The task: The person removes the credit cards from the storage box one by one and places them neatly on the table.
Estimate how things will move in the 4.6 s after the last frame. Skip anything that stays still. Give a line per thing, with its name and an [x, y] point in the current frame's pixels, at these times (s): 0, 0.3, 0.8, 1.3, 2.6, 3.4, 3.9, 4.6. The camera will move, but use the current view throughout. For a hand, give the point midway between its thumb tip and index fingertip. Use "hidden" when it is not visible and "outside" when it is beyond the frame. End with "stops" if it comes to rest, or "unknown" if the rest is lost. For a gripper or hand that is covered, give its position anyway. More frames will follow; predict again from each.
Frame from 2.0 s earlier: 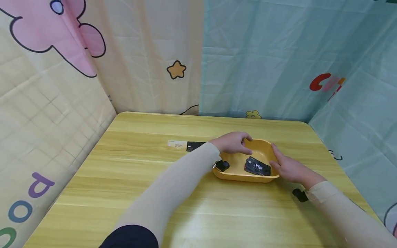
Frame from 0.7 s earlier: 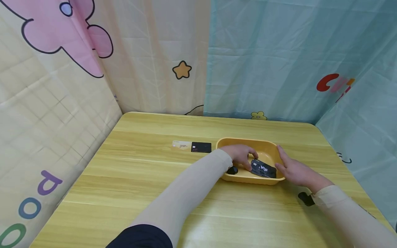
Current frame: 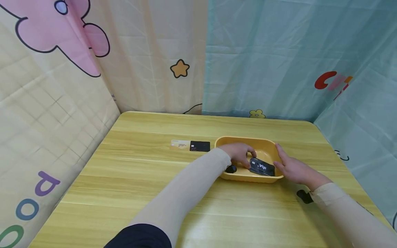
dark VIP card: [262, 166] [262, 165] [263, 164] [263, 164] [263, 162] [263, 162] [265, 159] [257, 143]
left hand: [253, 164] [253, 163] [252, 161] [253, 160] [256, 158] [257, 157] [257, 155] [248, 139]

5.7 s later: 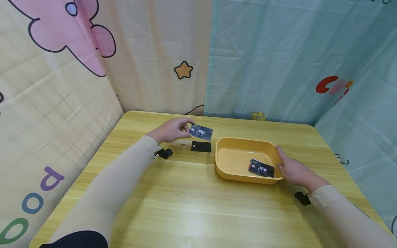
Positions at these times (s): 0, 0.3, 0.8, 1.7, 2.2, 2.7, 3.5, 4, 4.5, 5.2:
dark VIP card: [201, 132] [185, 133] [166, 137] [161, 142] [163, 142] stops
left hand: [192, 131] [176, 132] [157, 137] [152, 142] [153, 143] [153, 143] [153, 143] [153, 143] [153, 143] [156, 134]

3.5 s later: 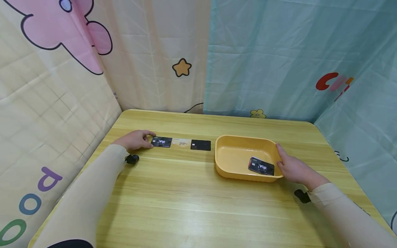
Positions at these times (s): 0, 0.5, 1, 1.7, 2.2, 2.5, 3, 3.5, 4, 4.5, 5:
left hand: [152, 142] [152, 142] [152, 142] [154, 133] [182, 123] [200, 123] [224, 129] [246, 134] [257, 141] [261, 153] [258, 165]

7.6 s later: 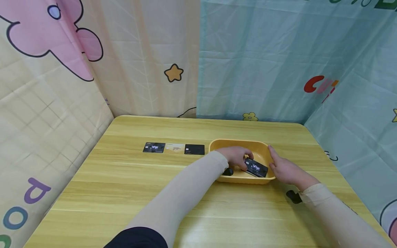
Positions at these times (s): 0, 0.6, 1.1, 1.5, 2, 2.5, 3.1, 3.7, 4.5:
dark VIP card: [256, 167] [256, 167] [257, 166] [257, 165] [257, 161] [252, 150] [234, 139] [210, 137] [193, 149]
left hand: [249, 166] [249, 164] [250, 162] [251, 161] [252, 158] [246, 148] [227, 137] [203, 137] [186, 149]

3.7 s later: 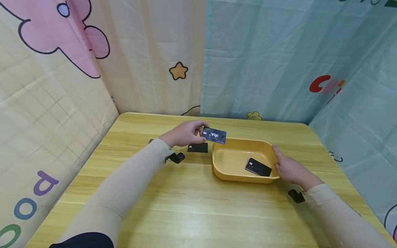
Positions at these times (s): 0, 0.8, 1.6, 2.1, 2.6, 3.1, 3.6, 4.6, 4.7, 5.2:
dark VIP card: [213, 135] [196, 146] [196, 158] stops
left hand: [206, 135] [189, 146] [190, 158] [190, 158] [190, 158] [191, 159] [191, 159] [191, 158] [191, 156] [202, 144]

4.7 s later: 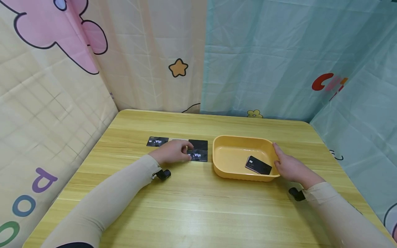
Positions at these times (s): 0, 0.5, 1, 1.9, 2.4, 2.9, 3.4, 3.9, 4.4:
left hand: [191, 154] [202, 142] [227, 141] [253, 149] [254, 163] stops

